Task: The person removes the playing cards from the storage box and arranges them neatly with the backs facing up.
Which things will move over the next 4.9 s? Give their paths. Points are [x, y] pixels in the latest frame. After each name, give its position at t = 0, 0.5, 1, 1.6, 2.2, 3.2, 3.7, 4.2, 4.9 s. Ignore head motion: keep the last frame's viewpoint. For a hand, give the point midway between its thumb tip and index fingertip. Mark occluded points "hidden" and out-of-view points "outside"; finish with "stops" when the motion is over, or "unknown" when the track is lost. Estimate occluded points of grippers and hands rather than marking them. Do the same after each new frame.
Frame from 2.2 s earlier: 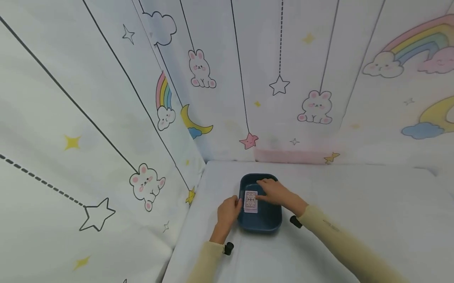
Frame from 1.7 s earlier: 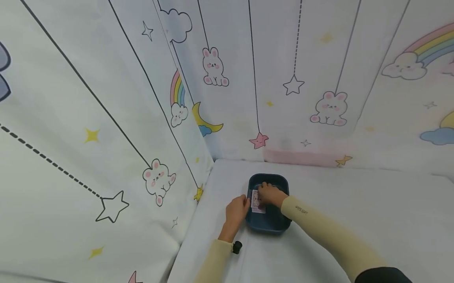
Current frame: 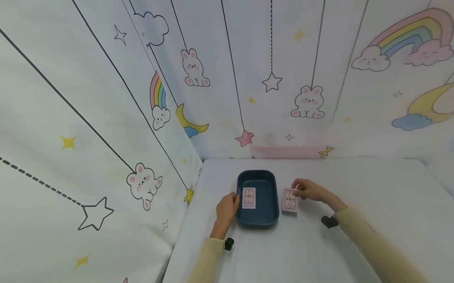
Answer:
pink-backed playing card: [249, 198] [249, 198] [249, 198] [249, 198] [249, 198] [248, 197] [248, 197] [249, 194] [273, 194]
right hand: [294, 193] [295, 197] [295, 198] [293, 193] [252, 176] [249, 194] [250, 188] [250, 187] [275, 188]

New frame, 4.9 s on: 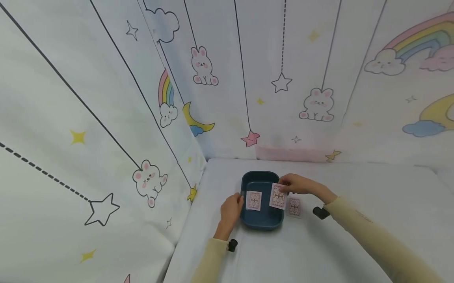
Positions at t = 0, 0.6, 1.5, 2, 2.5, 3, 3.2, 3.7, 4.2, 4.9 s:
pink-backed playing card: [278, 197] [314, 208] stops
right hand: [281, 191] [317, 204] [316, 204] [316, 206] [308, 194] [271, 183] [260, 187] [255, 199] [255, 191] [263, 188]

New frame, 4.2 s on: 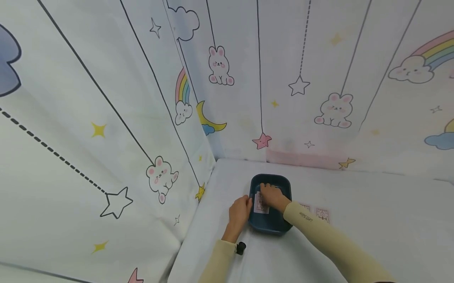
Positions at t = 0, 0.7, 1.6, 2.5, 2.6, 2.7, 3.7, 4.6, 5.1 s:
pink-backed playing card: [261, 203] [269, 199] [340, 220] stops
right hand: [264, 195] [273, 192] [343, 214] [347, 218] [346, 219] [345, 216] [268, 186] [265, 196] [266, 196]

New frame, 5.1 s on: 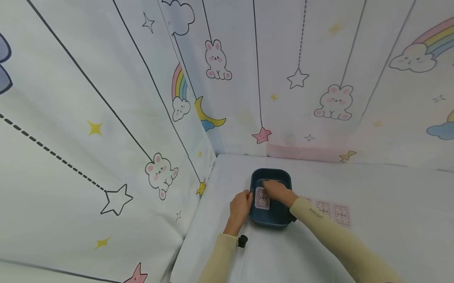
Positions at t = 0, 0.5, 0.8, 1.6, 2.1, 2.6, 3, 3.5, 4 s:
pink-backed playing card: [262, 197] [272, 198] [281, 198] [322, 206] [343, 216] [363, 219] stops
right hand: [267, 191] [275, 192] [286, 191] [326, 200] [349, 209] [368, 211] stops

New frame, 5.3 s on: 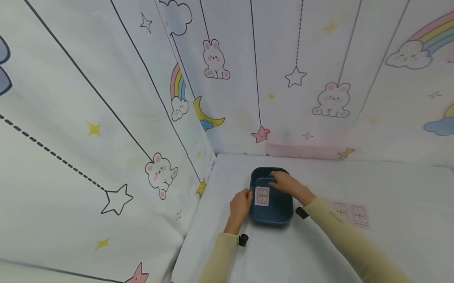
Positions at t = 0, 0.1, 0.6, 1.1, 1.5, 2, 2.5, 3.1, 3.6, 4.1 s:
pink-backed playing card: [262, 196] [262, 196] [262, 196] [261, 195] [261, 195] [262, 194] [261, 194] [263, 194] [273, 194] [290, 195]
right hand: [271, 181] [269, 183] [265, 193] [264, 194] [263, 193] [262, 193] [263, 188] [267, 186] [276, 186] [294, 187]

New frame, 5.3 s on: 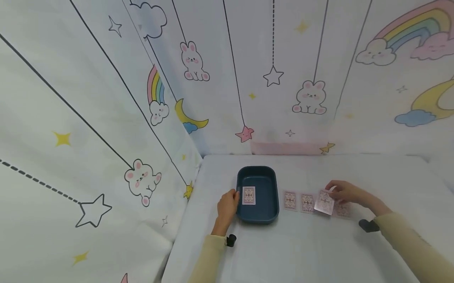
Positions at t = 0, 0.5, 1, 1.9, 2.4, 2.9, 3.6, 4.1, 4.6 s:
pink-backed playing card: [324, 202] [354, 210] [367, 212] [362, 210] [360, 209] hidden hidden [359, 210] [359, 210]
right hand: [329, 194] [358, 201] [369, 204] unknown

